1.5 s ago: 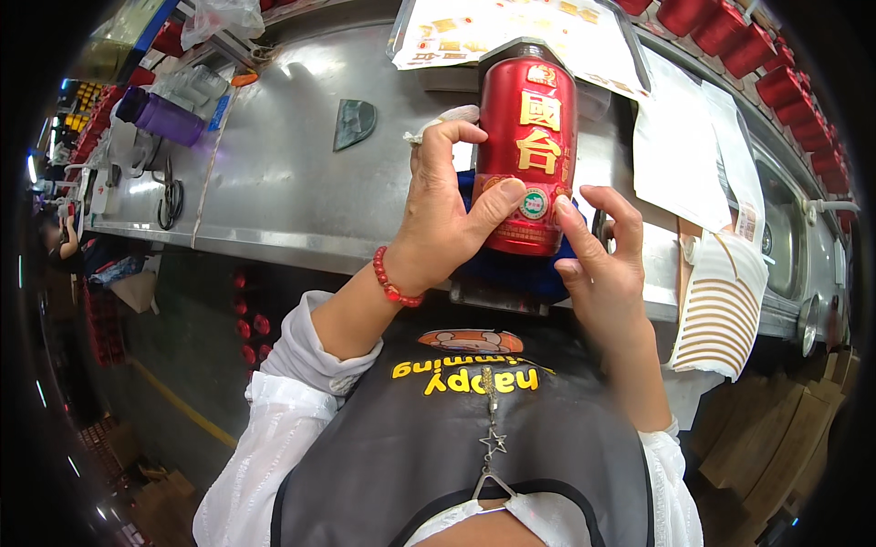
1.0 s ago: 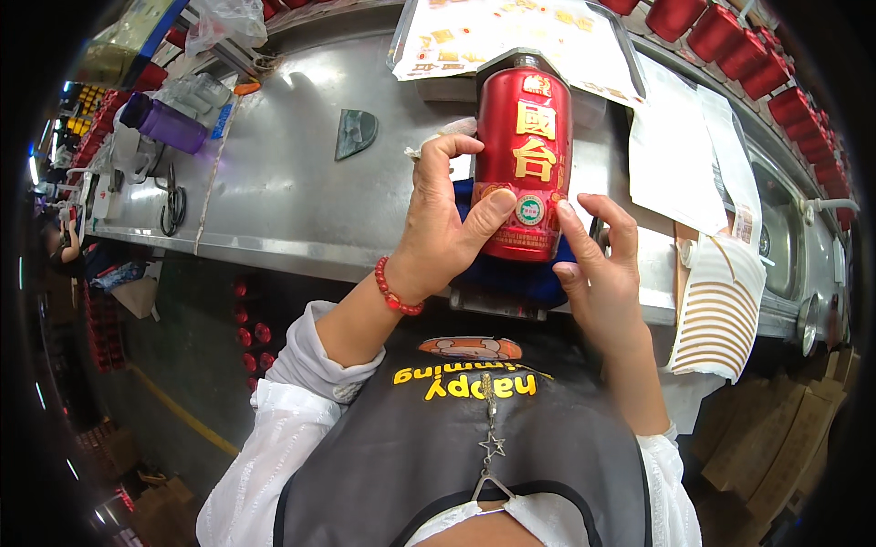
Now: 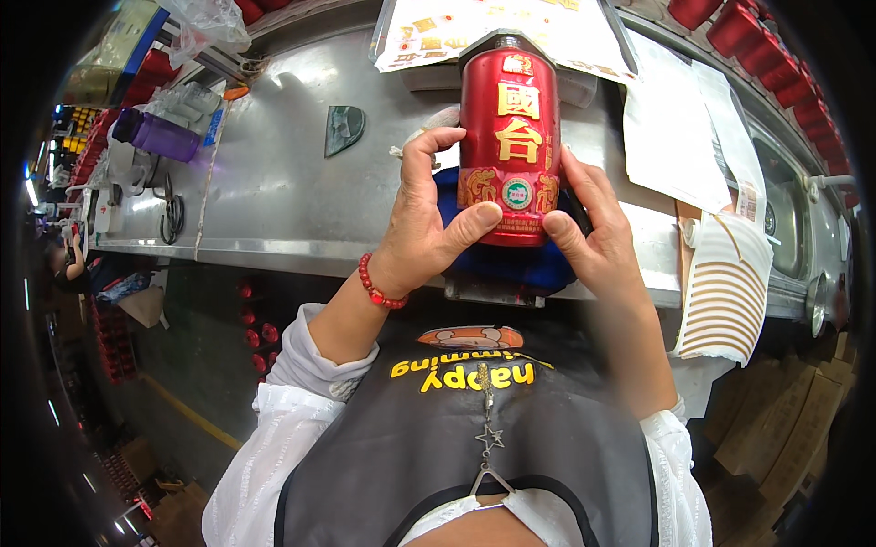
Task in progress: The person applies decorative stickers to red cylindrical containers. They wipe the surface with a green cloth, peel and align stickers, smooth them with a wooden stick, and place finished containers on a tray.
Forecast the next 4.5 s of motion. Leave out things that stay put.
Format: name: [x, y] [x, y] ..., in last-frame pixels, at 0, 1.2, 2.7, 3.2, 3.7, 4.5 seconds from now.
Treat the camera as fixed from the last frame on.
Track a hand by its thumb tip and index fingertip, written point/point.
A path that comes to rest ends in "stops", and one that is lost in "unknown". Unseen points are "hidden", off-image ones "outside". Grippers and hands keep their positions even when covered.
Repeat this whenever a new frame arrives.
dark green scraper card: [575, 208] [590, 219] [586, 219] [593, 217] [588, 215] [579, 212]
left hand: [502, 215]/[456, 131] [495, 236]/[500, 180] [507, 239]/[472, 153] [521, 249]/[461, 145] [517, 251]/[454, 148] [513, 233]/[556, 214]
right hand: [541, 214]/[558, 147] [542, 243]/[547, 200] [541, 245]/[550, 191] [542, 246]/[555, 190] [590, 223]/[605, 176] [591, 188]/[588, 175]

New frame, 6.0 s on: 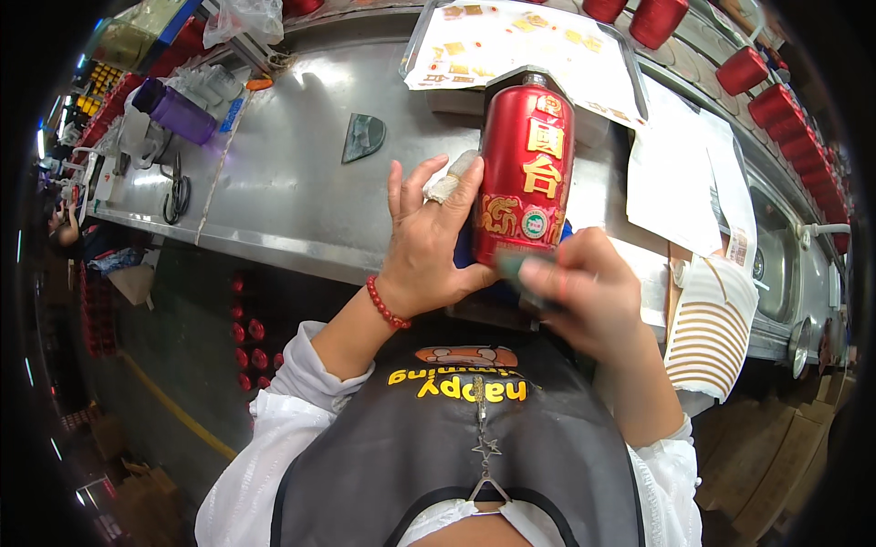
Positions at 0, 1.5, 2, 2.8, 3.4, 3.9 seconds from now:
dark green scraper card: [526, 271] [523, 219] [637, 222] [728, 231] hidden hidden
thin gold sticker strip: hidden hidden [715, 272] [641, 279] [529, 288] [531, 271]
left hand: [514, 269]/[476, 157] [519, 267]/[483, 159] [502, 261]/[465, 169] [513, 269]/[479, 166] [526, 305]/[501, 194] [511, 255]/[505, 245]
right hand: [549, 265]/[542, 246] [526, 203]/[523, 170] [723, 286]/[718, 264] [728, 268]/[729, 270] [559, 287]/[556, 280] [552, 279]/[552, 266]

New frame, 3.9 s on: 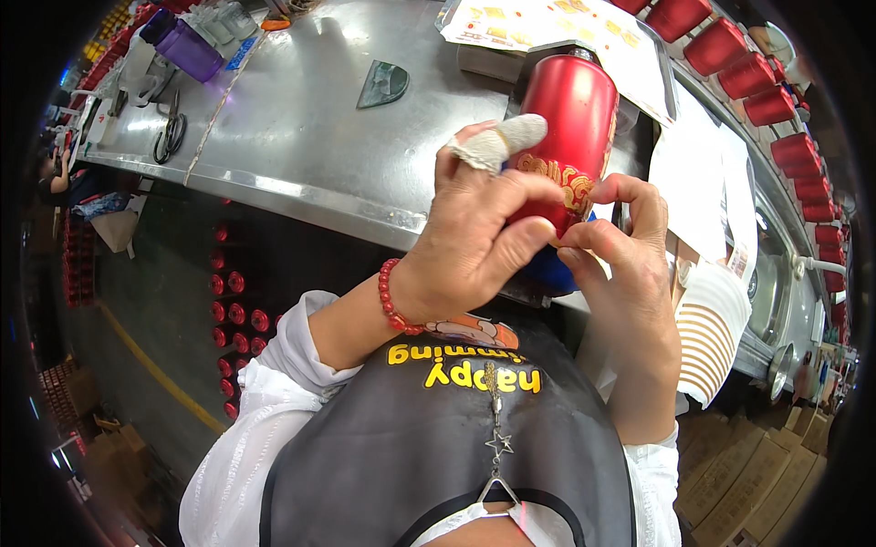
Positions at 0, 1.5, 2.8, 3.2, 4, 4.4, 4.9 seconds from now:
left hand: [542, 222]/[535, 211] [529, 215]/[499, 174] [531, 215]/[503, 159] [527, 218]/[495, 153] [508, 227]/[493, 179] [512, 215]/[487, 158] [505, 256]/[518, 260]
right hand: [571, 255]/[577, 241] [574, 235]/[588, 245] [569, 237]/[586, 248] [563, 238]/[587, 247] [567, 240]/[591, 250] [565, 240]/[591, 249] [575, 245]/[584, 246]

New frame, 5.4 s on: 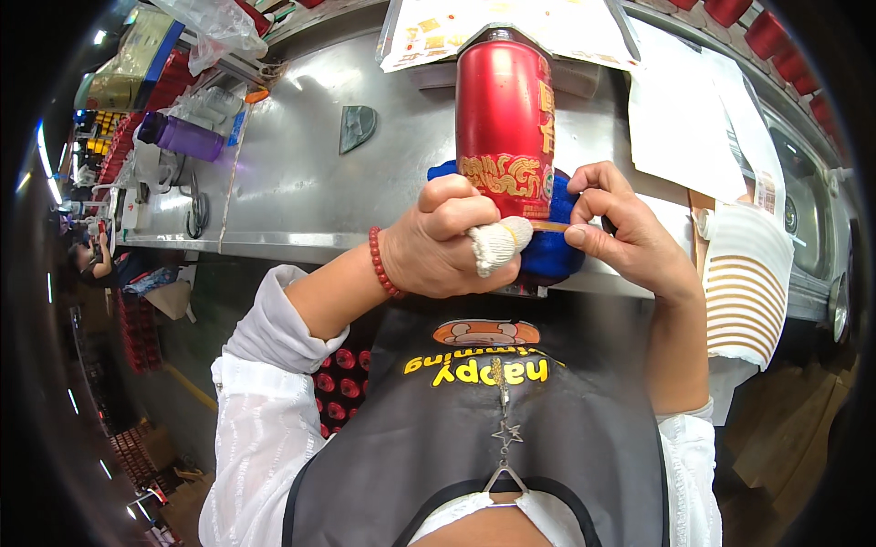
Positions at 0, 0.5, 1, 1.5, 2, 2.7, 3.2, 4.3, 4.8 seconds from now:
thin gold sticker strip: [546, 226] [559, 226] [543, 225] [541, 223] [548, 223] [535, 223] [529, 223] hidden [507, 223]
left hand: [492, 250]/[508, 258] [502, 246]/[520, 257] [490, 241]/[501, 256] [484, 246]/[503, 258] [490, 247]/[506, 257] [484, 243]/[495, 256] [483, 245]/[498, 257] [514, 243]/[541, 244] [492, 228]/[467, 154]
right hand: [563, 241]/[585, 238] [568, 239]/[591, 240] [570, 235]/[592, 238] [572, 228]/[591, 232] [576, 230]/[597, 233] [565, 229]/[586, 231] [560, 227]/[580, 228] [555, 219]/[573, 218] [558, 222]/[567, 216]

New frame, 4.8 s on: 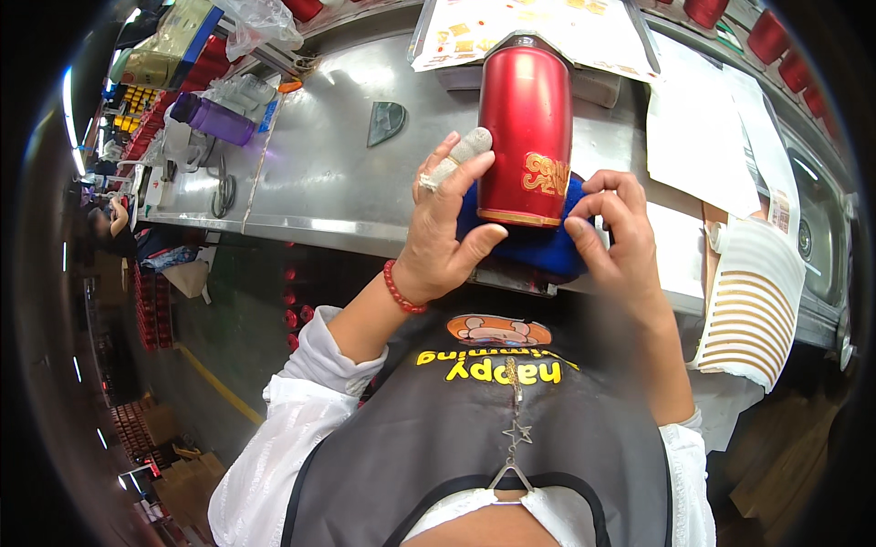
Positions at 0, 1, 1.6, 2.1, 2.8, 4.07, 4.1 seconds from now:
thin gold sticker strip: [520, 219] [536, 221] [528, 220] [498, 216] [530, 220] hidden hidden
left hand: [506, 223]/[486, 151] [530, 217]/[482, 118] [529, 209]/[481, 113] [539, 213]/[489, 101] [513, 214]/[477, 115] [517, 239]/[550, 246] [519, 236]/[550, 232]
right hand: [571, 223]/[580, 218] [559, 257]/[543, 227] [560, 258]/[551, 221] [562, 257]/[552, 222] [567, 256]/[555, 221] [560, 257]/[558, 211] [560, 257]/[560, 210]

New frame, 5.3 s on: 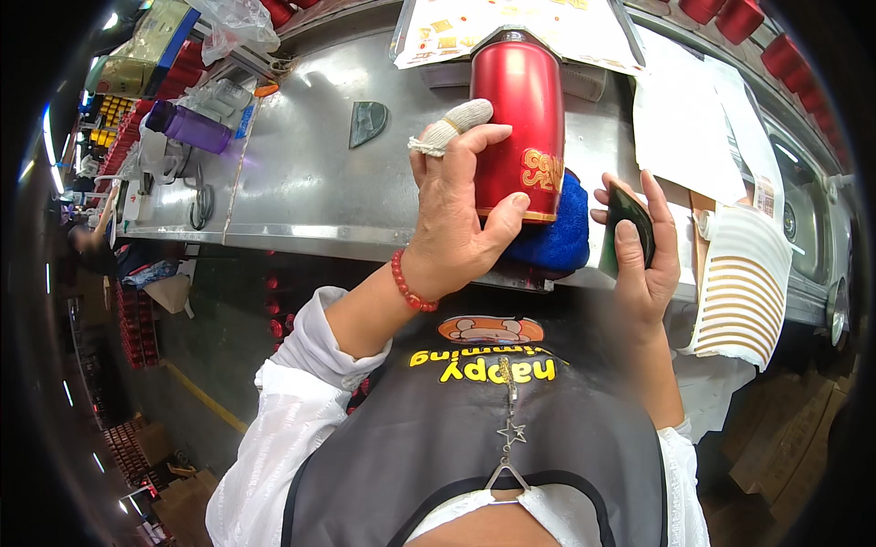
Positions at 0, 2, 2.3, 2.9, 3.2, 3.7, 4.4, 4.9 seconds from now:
red bottle with gold decoration: [517, 130] [498, 135] [515, 130] stops
dark green scraper card: [626, 230] hidden hidden hidden hidden hidden [785, 119] [750, 425]
thin gold sticker strip: [535, 216] [500, 221] [504, 221] [514, 220] stops
white cover paper sheet: [683, 118] [683, 118] [683, 118] [694, 85] [693, 86] [716, 87] [740, 87] [763, 385]
left hand: [518, 200]/[503, 132] [495, 223]/[457, 150] [537, 275]/[557, 234] [663, 174]/[641, 164] [653, 160]/[655, 158] [653, 169]/[655, 167] [651, 197]/[620, 185] [629, 192]/[627, 178]
right hand: [627, 223]/[640, 170] [632, 207]/[617, 177] [662, 152]/[635, 133] [663, 141]/[653, 129] [667, 160]/[661, 138] [734, 54]/[738, 49] [788, 81]/[780, 73] [770, 416]/[765, 413]

